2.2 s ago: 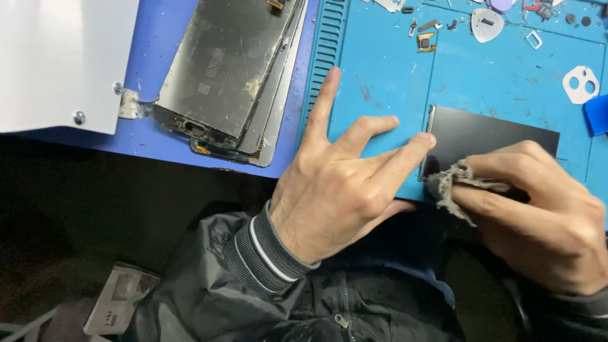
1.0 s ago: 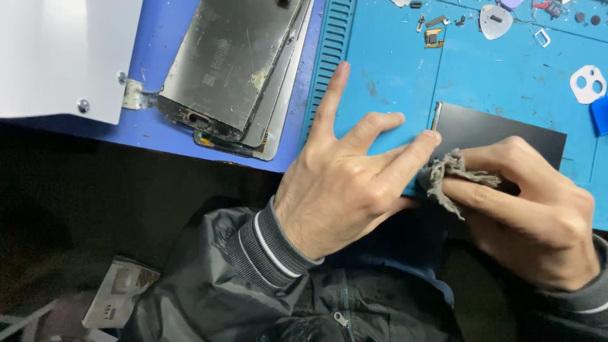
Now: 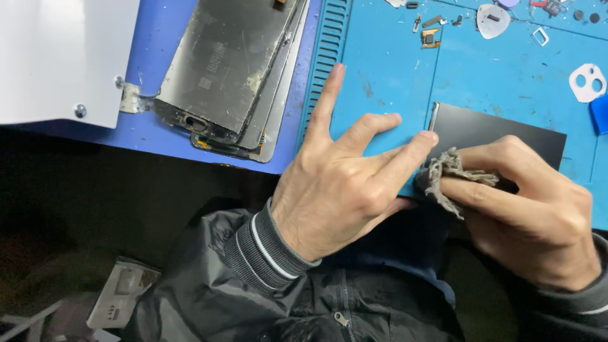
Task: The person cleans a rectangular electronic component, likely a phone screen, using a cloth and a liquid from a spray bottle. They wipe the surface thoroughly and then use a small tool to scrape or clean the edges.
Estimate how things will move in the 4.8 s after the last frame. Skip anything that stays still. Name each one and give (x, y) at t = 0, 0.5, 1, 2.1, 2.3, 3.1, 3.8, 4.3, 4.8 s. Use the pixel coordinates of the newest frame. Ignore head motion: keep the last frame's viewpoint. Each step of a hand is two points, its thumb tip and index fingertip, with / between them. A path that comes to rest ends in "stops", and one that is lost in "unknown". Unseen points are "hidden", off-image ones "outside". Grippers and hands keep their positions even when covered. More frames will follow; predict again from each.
grey cleaning cloth: (448, 177) (443, 180) (448, 179) outside outside outside outside hidden hidden
black tweezers: hidden hidden hidden hidden outside outside outside outside (606, 208)
left hand: (414, 203)/(429, 130) (415, 200)/(426, 131) (415, 201)/(427, 133) (412, 206)/(436, 131) (427, 202)/(456, 149) (438, 220)/(442, 181) (435, 221)/(432, 183) (426, 210)/(449, 140) (413, 210)/(430, 142)

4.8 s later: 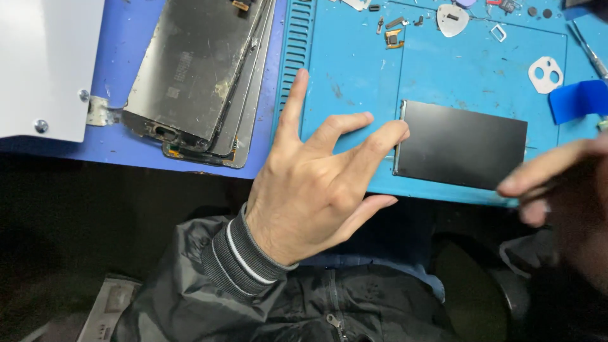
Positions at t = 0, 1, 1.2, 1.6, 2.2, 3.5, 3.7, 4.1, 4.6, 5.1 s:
black tweezers: (565, 182) (449, 168) (448, 171) (448, 173) (448, 173) (442, 171) (443, 170) (440, 168) (440, 169) (444, 165)
left hand: (390, 199)/(400, 128) (385, 192)/(378, 131) (385, 189)/(375, 129) (386, 182)/(375, 128) (382, 160)/(370, 128) (383, 189)/(371, 129) stops
right hand: (597, 139)/(561, 131) (445, 169)/(453, 165) (447, 165)/(460, 161) (443, 172)/(455, 164) (442, 169)/(452, 169) (433, 169)/(442, 167) (436, 165)/(446, 164) (432, 165)/(445, 161) (432, 166)/(441, 165) (446, 168)/(454, 163)

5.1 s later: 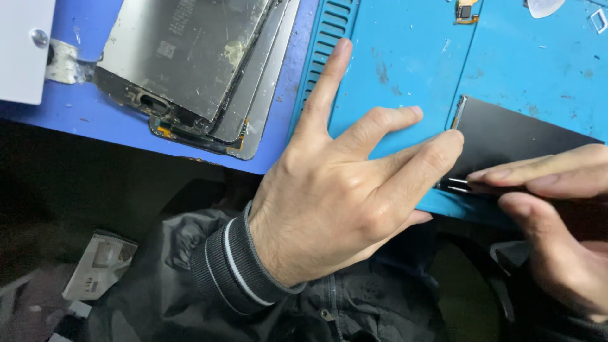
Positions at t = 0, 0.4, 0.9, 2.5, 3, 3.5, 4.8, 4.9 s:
black tweezers: (521, 193) (511, 199) (501, 209) hidden (604, 160) outside (577, 201) (549, 204)
left hand: (428, 204)/(450, 138) (434, 199)/(449, 139) (431, 203)/(450, 140) (424, 208)/(462, 140) (452, 209)/(487, 124) outside/(587, 209) (401, 122)/(474, 136) (401, 119)/(460, 140)
right hand: (515, 193)/(529, 190) (494, 204)/(521, 195) (484, 204)/(492, 227) unknown

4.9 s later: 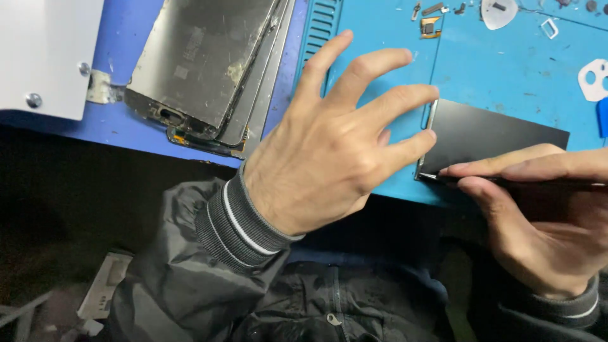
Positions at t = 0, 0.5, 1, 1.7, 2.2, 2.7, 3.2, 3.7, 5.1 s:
black tweezers: (518, 183) (494, 186) (492, 187) (493, 185) (493, 186) (492, 183) (494, 185) (501, 183) (496, 182)
left hand: (377, 120)/(427, 133) (392, 125)/(412, 137) (392, 128)/(414, 136) (384, 128)/(405, 139) (386, 127)/(406, 139) (379, 124)/(401, 139) (386, 125)/(401, 139) (384, 121)/(402, 136) (389, 124)/(403, 137)
right hand: (463, 171)/(513, 171) (469, 173)/(508, 177) (458, 171)/(484, 178) (463, 183)/(505, 179) (466, 179)/(511, 185) (465, 183)/(506, 176) (462, 173)/(470, 177) (478, 176)/(519, 174) (463, 160)/(464, 181)

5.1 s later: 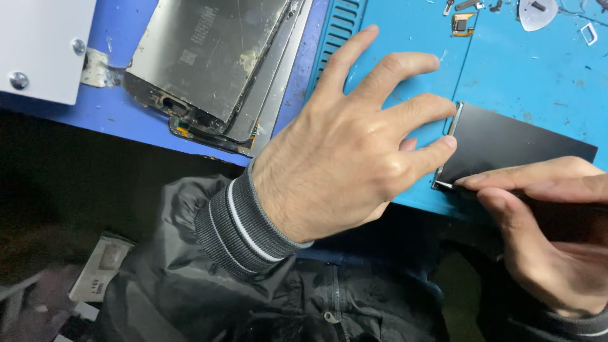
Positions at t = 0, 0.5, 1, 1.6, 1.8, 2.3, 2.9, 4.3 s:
black tweezers: (523, 197) (521, 195) (513, 194) (552, 204) (564, 219) outside (536, 103) (542, 105)
left hand: (416, 129)/(430, 144) (412, 125)/(426, 144) (415, 130)/(432, 141) (464, 156)/(447, 185) (488, 176)/(450, 212) (529, 186)/(515, 171) (489, 159)/(493, 150) (488, 161)/(495, 147)
right hand: (487, 171)/(487, 194) (482, 180)/(521, 193) (483, 178)/(485, 194) (511, 195)/(559, 190) (533, 210)/(569, 200) (579, 114)/(570, 124) (509, 89)/(518, 103) (519, 90)/(531, 103)

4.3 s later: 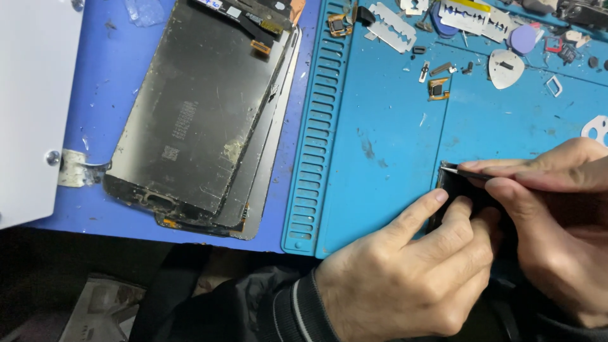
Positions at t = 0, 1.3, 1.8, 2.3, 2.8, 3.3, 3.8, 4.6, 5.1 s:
black tweezers: (521, 185) (520, 184) (518, 181) (519, 181) (518, 183) (519, 189) (516, 185) (537, 170) (563, 198)
left hand: (478, 266)/(483, 238) (477, 264)/(485, 237) (476, 266)/(485, 234) (474, 264)/(484, 235) (473, 264)/(482, 235) (475, 263)/(479, 239) (474, 263)/(484, 236) (475, 267)/(491, 229) (510, 242)/(490, 229)
right hand: (498, 168)/(511, 183) (494, 161)/(488, 187) (493, 162)/(495, 184) (497, 162)/(493, 185) (494, 166)/(489, 184) (491, 171)/(499, 185) (488, 167)/(492, 192) (519, 162)/(535, 163) (556, 193)/(565, 189)

